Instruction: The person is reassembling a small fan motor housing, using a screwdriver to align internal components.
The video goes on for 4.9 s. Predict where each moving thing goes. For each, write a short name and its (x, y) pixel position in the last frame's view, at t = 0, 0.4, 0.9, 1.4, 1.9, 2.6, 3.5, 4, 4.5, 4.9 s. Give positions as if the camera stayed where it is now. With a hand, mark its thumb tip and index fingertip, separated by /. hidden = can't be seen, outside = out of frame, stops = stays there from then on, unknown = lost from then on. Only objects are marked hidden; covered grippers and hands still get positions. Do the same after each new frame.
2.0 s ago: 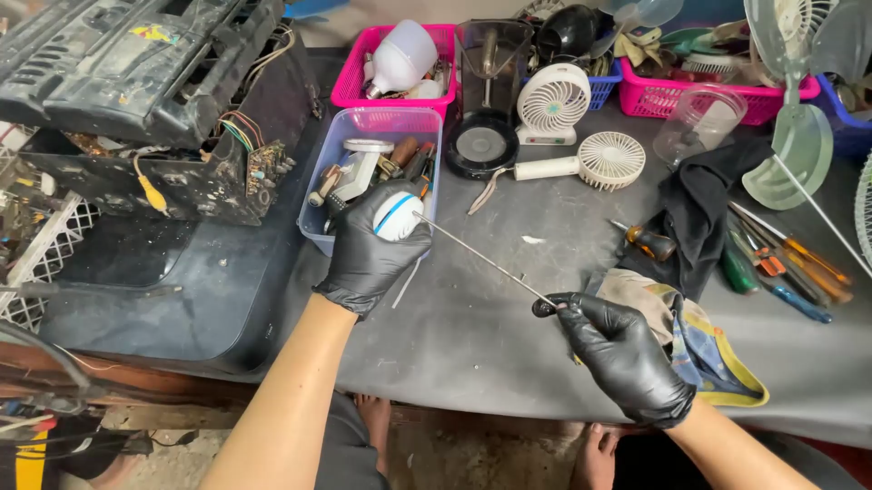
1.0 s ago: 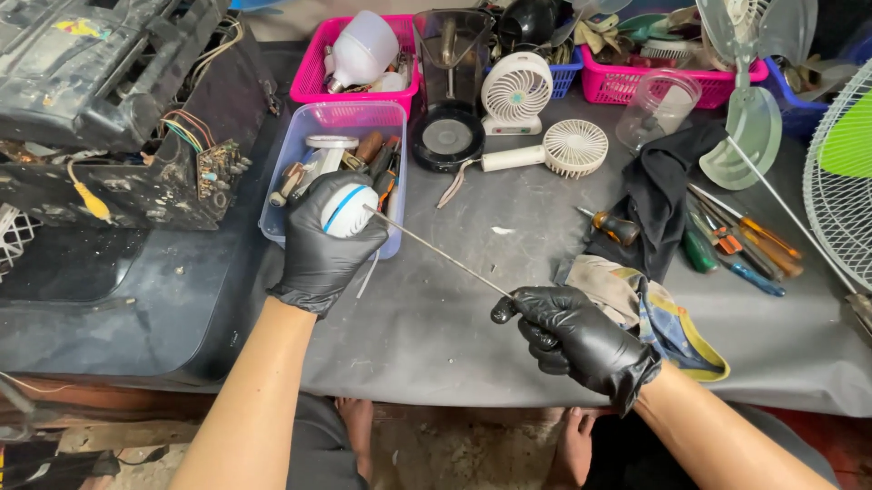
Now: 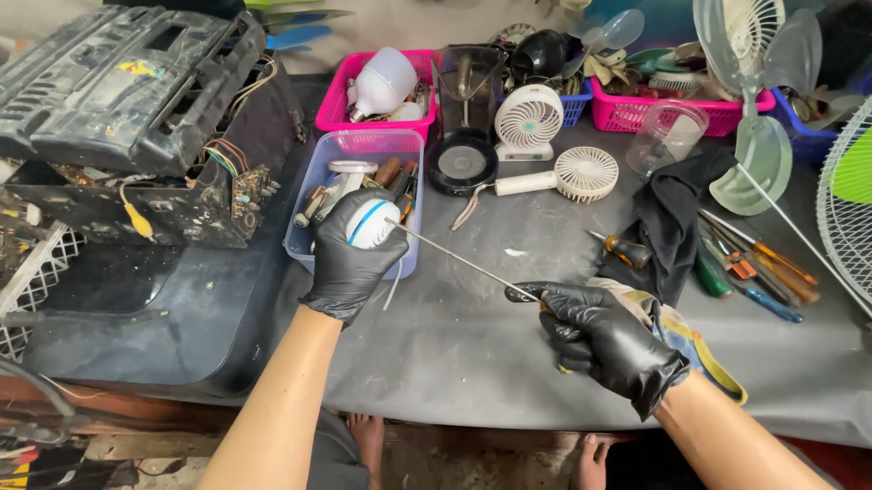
white fan motor housing with blue stripe: (372, 223) (367, 223) (358, 220) (361, 223) (353, 225) (359, 227) (361, 217) (361, 228) stops
long screwdriver with orange handle: (504, 282) (491, 287) (494, 281) (496, 286) (487, 289) (495, 282) stops
left hand: (421, 218)/(404, 187) (402, 228)/(391, 199) (392, 216)/(370, 188) (395, 222)/(376, 188) (410, 204)/(390, 184) (395, 229)/(385, 200) (398, 212)/(376, 182) (400, 229)/(383, 201) (417, 210)/(398, 184) (404, 221)/(385, 187)
right hand: (541, 298)/(527, 300) (527, 313)/(513, 305) (532, 293)/(517, 301) (524, 297)/(527, 334) (525, 308)/(530, 339) (534, 309)/(530, 300) (535, 278)/(546, 319) (537, 301)/(535, 290) (541, 291)/(555, 312) (538, 308)/(534, 314)

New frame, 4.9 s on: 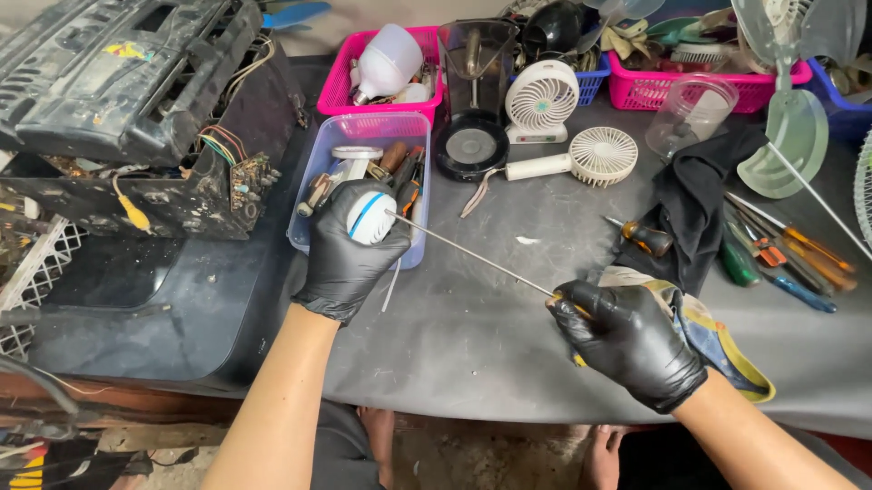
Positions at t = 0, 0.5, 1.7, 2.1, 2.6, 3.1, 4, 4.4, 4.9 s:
white fan motor housing with blue stripe: (371, 218) (382, 219) (409, 252) (487, 307) (486, 297) (517, 293) (539, 280) (525, 277) (516, 270)
long screwdriver with orange handle: (518, 278) (529, 267) (577, 216) (530, 250) (513, 259) (505, 238) (534, 226) (534, 228) (533, 221)
left hand: (415, 210)/(395, 175) (408, 215)/(395, 186) (395, 220)/(402, 199) (452, 281)/(495, 252) (462, 284)/(487, 240) (523, 300)/(512, 245) (453, 267)/(434, 211) (457, 278)/(445, 223) (529, 301)/(518, 250)
right hand: (557, 302)/(553, 309) (565, 276)/(561, 280) (613, 260)/(605, 256) (545, 299)/(539, 290) (531, 292)/(528, 313) (496, 326)/(508, 269) (529, 290)/(537, 258) (505, 305)/(532, 244) (487, 309)/(533, 242)

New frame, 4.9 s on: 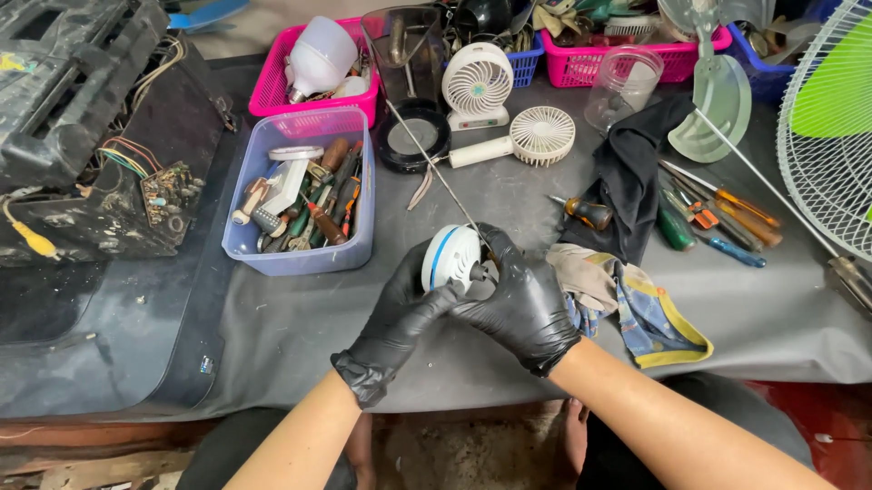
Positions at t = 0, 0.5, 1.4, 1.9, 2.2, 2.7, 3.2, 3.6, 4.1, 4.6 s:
white fan motor housing with blue stripe: (452, 260) (407, 242) (338, 218) (336, 215) (314, 210) (306, 209) (310, 219) (310, 220) (298, 224) (298, 231)
long screwdriver with orange handle: (463, 210) (475, 210) (490, 246) (486, 247) (471, 254) (460, 276) (461, 284) (460, 268) (450, 290) (450, 294)
left hand: (467, 290)/(454, 241) (416, 252)/(409, 226) (354, 218)/(349, 195) (355, 218)/(344, 188) (339, 212)/(313, 174) (336, 220)/(309, 169) (340, 232)/(320, 181) (352, 223)/(316, 172) (333, 230)/(315, 190) (328, 233)/(318, 197)
right hand: (424, 303)/(468, 231) (511, 241)/(498, 230) (539, 261)/(535, 252) (532, 263)/(530, 256) (521, 278)/(517, 265) (503, 295)/(524, 317) (492, 309)/(498, 333) (513, 281)/(506, 277) (496, 300)/(505, 339) (492, 319)/(504, 348)

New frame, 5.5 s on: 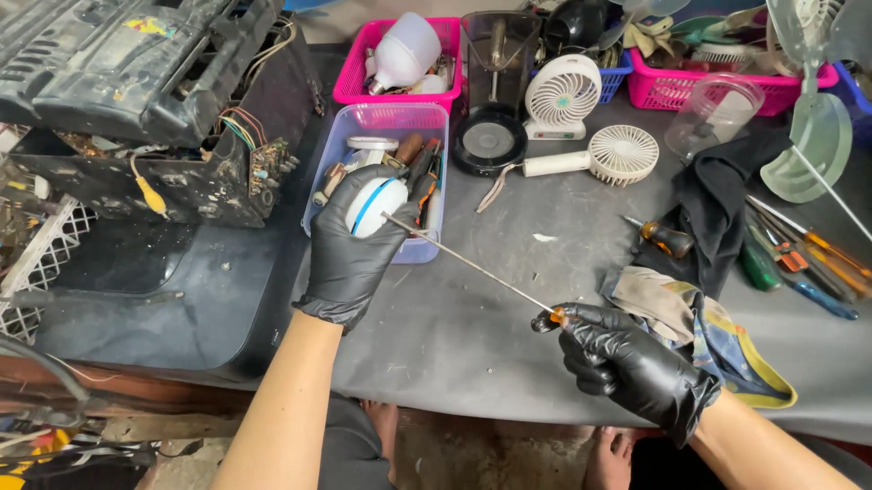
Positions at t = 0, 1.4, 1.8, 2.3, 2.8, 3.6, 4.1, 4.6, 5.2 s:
white fan motor housing with blue stripe: (376, 207) (449, 238) (457, 251) (440, 247) (441, 245) (432, 232) (424, 228) (410, 233) (401, 231)
long screwdriver with orange handle: (515, 290) (599, 273) (615, 235) (611, 273) (603, 280) (605, 277) (576, 294) (555, 307) (556, 284)
left hand: (423, 209)/(407, 177) (445, 234)/(456, 197) (434, 231)/(472, 206) (415, 228)/(454, 194) (417, 226)/(458, 201) (425, 221)/(441, 184) (422, 217)/(441, 184) (413, 220)/(430, 200) (399, 211)/(424, 186)
right hand: (566, 345)/(537, 330) (650, 297)/(643, 281) (675, 273)/(674, 254) (683, 288)/(683, 285) (671, 299)/(672, 292) (660, 313)/(663, 282) (636, 294)/(608, 350) (600, 340)/(590, 344) (609, 306)/(592, 288)

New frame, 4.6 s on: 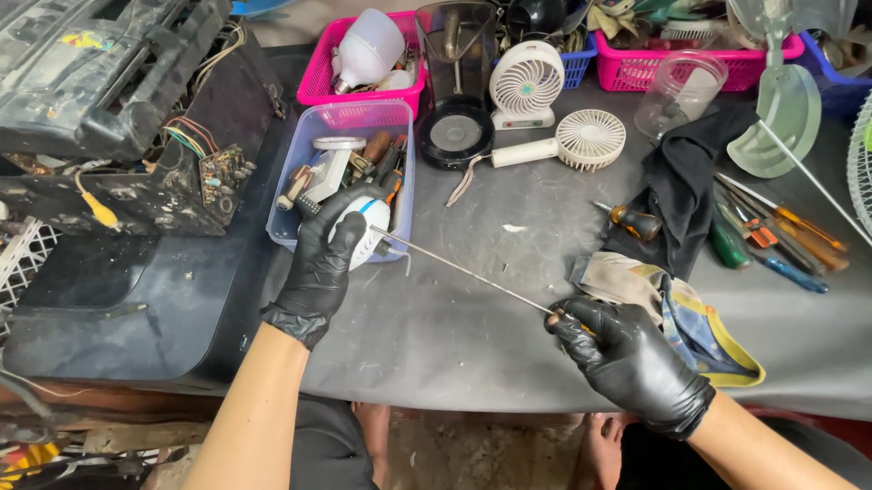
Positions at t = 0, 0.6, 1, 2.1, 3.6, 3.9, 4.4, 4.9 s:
long screwdriver with orange handle: (515, 295) (516, 272) (511, 283) (510, 290) (529, 270) (532, 279) (525, 296) (521, 289)
left hand: (360, 217)/(381, 196) (349, 208)/(378, 182) (346, 208)/(374, 199) (359, 216)/(375, 207) (339, 207)/(381, 206) (348, 208)/(384, 208) (359, 210)/(379, 204) (362, 216)/(380, 198)
right hand: (560, 326)/(551, 331) (569, 291)/(552, 274) (575, 286)/(582, 323) (568, 313)/(555, 325) (594, 294)/(599, 279) (596, 306)/(606, 282) (577, 328)/(593, 305) (579, 298)/(569, 317)

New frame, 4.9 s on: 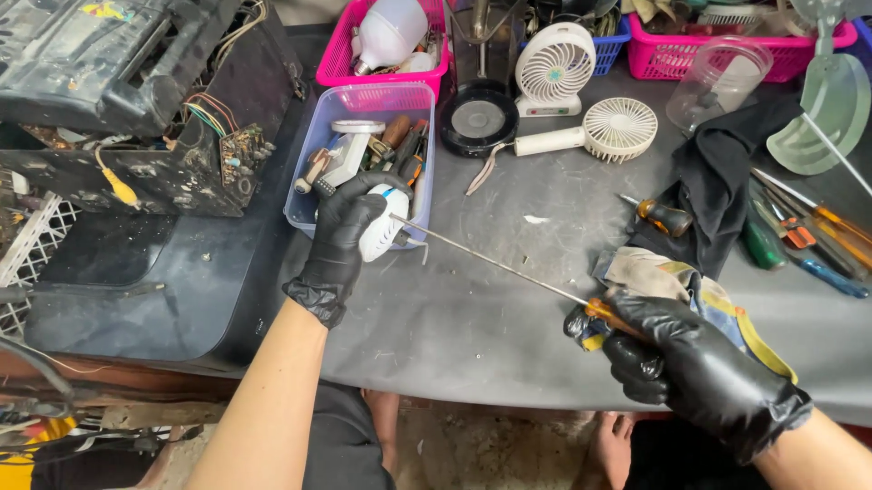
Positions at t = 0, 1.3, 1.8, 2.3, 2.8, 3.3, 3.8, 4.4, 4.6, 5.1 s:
white fan motor housing with blue stripe: (381, 222) (368, 221) (375, 226) (370, 220) (376, 225) (385, 228) (388, 237) (383, 226) (384, 227) (411, 246)
long screwdriver with orange handle: (548, 286) (530, 286) (533, 311) (530, 283) (542, 297) (554, 292) (548, 292) (550, 280) (544, 282) (620, 212)
left hand: (385, 205)/(404, 187) (368, 204)/(388, 191) (377, 206)/(396, 196) (363, 197)/(382, 182) (379, 209)/(391, 191) (391, 213)/(403, 198) (394, 218)/(408, 211) (385, 202)/(402, 198) (380, 201)/(402, 196) (385, 215)/(426, 205)
right hand: (609, 298)/(597, 317) (583, 295)/(581, 332) (579, 349)/(565, 322) (590, 320)/(583, 291) (604, 333)/(603, 308) (619, 307)/(575, 319) (609, 329)/(582, 300) (619, 284)/(613, 317) (597, 319)/(584, 289) (659, 253)/(655, 225)

